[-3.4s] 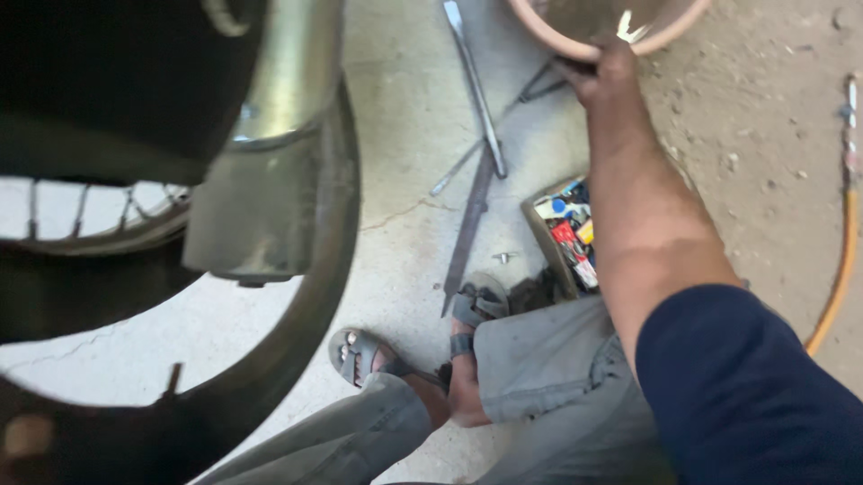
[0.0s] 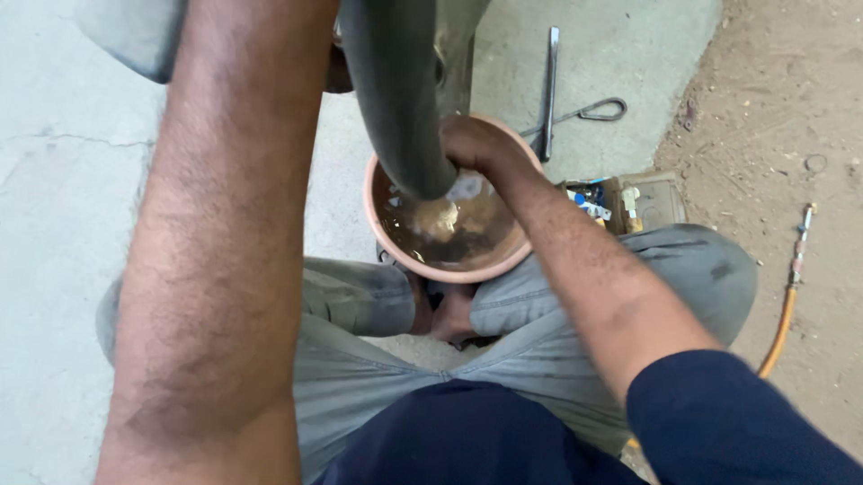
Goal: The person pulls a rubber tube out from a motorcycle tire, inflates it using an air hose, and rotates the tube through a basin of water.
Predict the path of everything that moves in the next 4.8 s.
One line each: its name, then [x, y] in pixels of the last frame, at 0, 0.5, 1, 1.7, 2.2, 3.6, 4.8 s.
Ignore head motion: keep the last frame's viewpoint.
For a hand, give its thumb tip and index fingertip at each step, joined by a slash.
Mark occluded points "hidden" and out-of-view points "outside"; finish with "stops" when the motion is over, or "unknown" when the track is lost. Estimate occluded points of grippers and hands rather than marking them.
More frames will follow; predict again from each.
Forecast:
black rubber inner tube: [405, 128] [451, 211] [464, 191] [456, 179] [454, 169] [460, 196] [413, 205]
right hand: [425, 142]/[421, 141] [508, 174]/[522, 170] [517, 196]/[540, 169] [497, 190]/[516, 165] [497, 174]/[505, 166] [496, 194]/[506, 180] [441, 227]/[447, 213]

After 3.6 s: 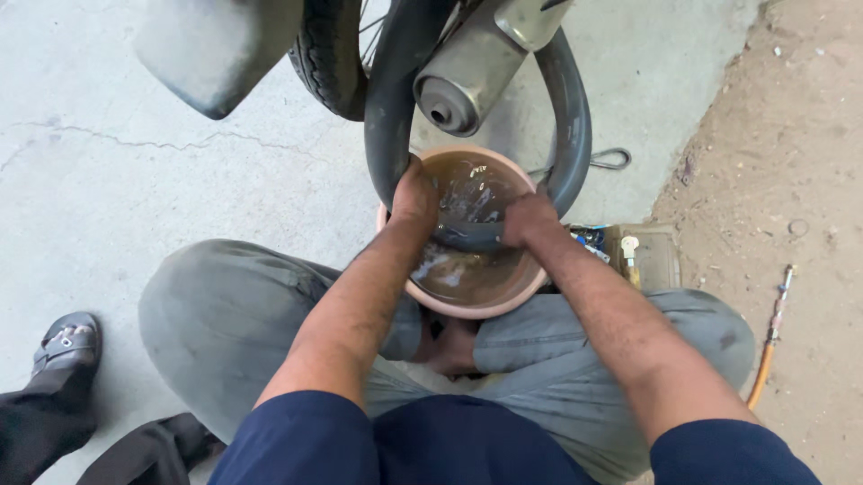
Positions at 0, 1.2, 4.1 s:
black rubber inner tube: [469, 236] [419, 244] [413, 241]
right hand: [502, 235]/[512, 221] [448, 264]/[453, 249] [443, 275]/[450, 257]

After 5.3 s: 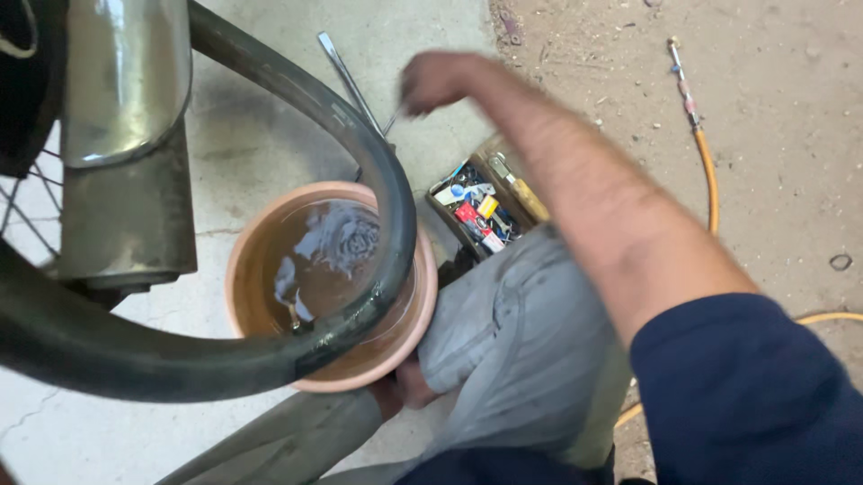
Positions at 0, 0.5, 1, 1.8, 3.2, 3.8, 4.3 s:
black rubber inner tube: hidden hidden hidden [349, 306] [296, 326] [306, 320] [319, 309]
right hand: [403, 122]/[418, 119] [555, 96]/[558, 93] [557, 107]/[563, 97] [369, 181]/[354, 167] outside outside outside

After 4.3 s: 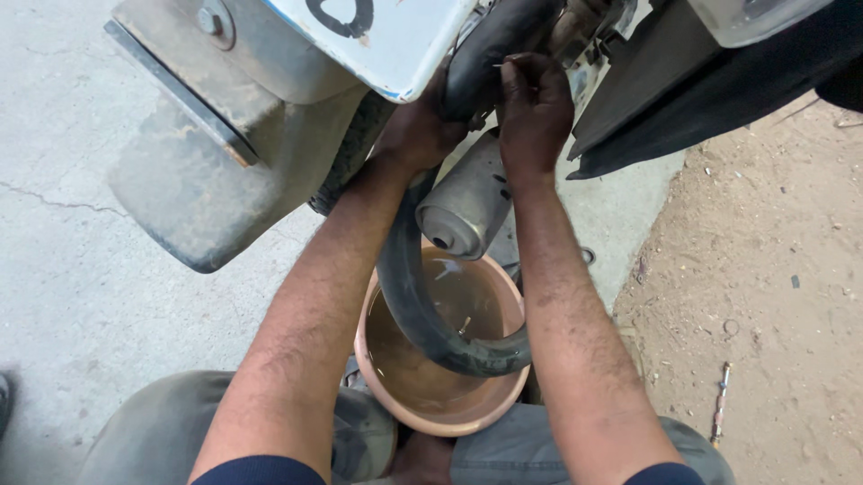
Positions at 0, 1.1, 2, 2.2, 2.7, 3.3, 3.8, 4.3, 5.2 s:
black rubber inner tube: [456, 353] [455, 352] [456, 354] [456, 353] [450, 355] [433, 383] [415, 364] [418, 355] [413, 332]
left hand: [468, 125]/[449, 52] [476, 125]/[460, 76] [470, 125]/[460, 55] [472, 124]/[460, 59] [468, 132]/[444, 62] [408, 341]/[404, 286] [379, 395]/[397, 361] [388, 383]/[387, 359] [405, 358]/[383, 337]
right hand: [507, 65]/[511, 62] [492, 74]/[500, 71] [498, 70]/[509, 66] [504, 69]/[509, 69] [522, 257]/[521, 234] [456, 409]/[455, 358] [474, 309]/[459, 285] [468, 316]/[463, 276] [451, 283]/[452, 270]

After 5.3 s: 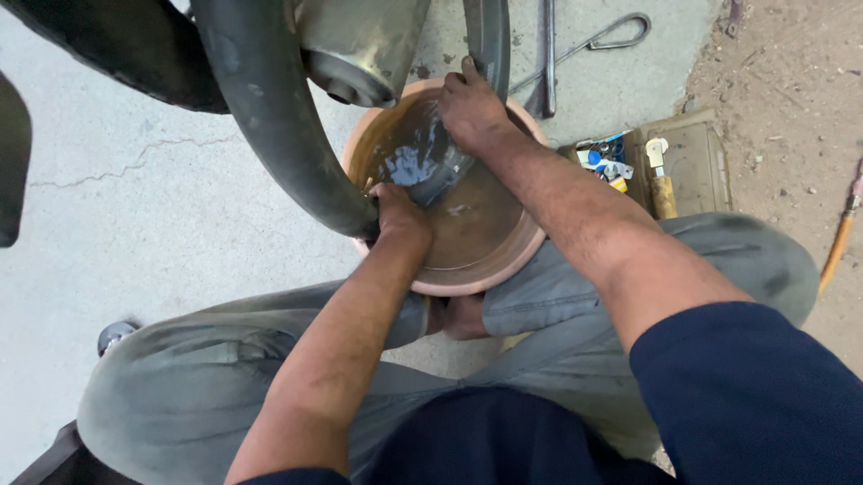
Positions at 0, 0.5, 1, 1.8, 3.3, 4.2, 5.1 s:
black rubber inner tube: [433, 187] [436, 187] [438, 191] [433, 177] [441, 194] [423, 225] [435, 214]
left hand: [432, 213]/[408, 198] [424, 220]/[405, 204] [413, 218]/[401, 204] [407, 205]/[385, 188] [408, 214]/[402, 199] [316, 122]/outside outside
right hand: [458, 121]/[456, 103] [466, 123]/[465, 109] [469, 128]/[465, 110] [467, 125]/[463, 108] [471, 131]/[466, 102] outside [535, 131]/[532, 111]

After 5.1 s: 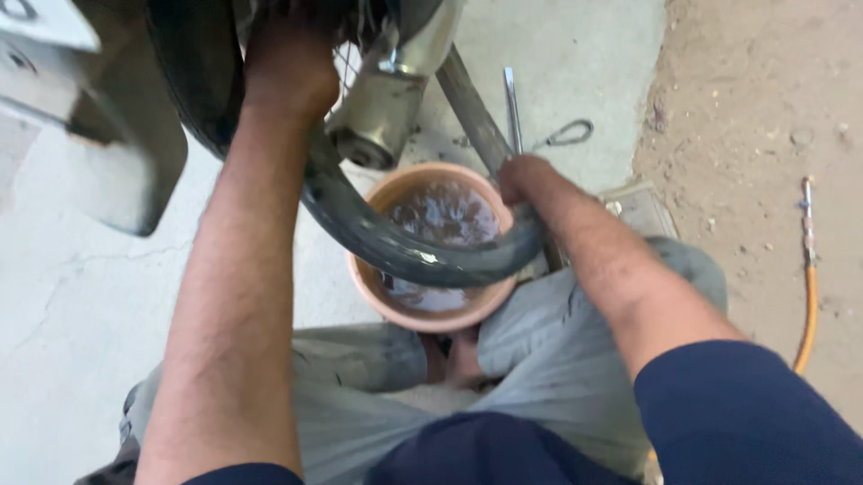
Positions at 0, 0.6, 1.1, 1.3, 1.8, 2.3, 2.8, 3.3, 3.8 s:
black rubber inner tube: [429, 263] [451, 267] [449, 239] [447, 230] [439, 225] [438, 230] [439, 229] [442, 235] [444, 243]
left hand: [327, 51]/[327, 3] [410, 276]/[382, 238] [393, 233]/[377, 222] [395, 227]/[380, 219] [396, 224]/[381, 214] [403, 229]/[391, 218] [407, 230]/[391, 217] [407, 246]/[392, 221] [398, 246]/[379, 213]
right hand: [510, 202]/[508, 189] [496, 203]/[504, 194] [497, 220]/[507, 195] [488, 221]/[502, 198] [477, 205]/[482, 207] [469, 210]/[474, 212] [471, 209]/[474, 207] [481, 206]/[485, 200] [469, 177]/[475, 159]

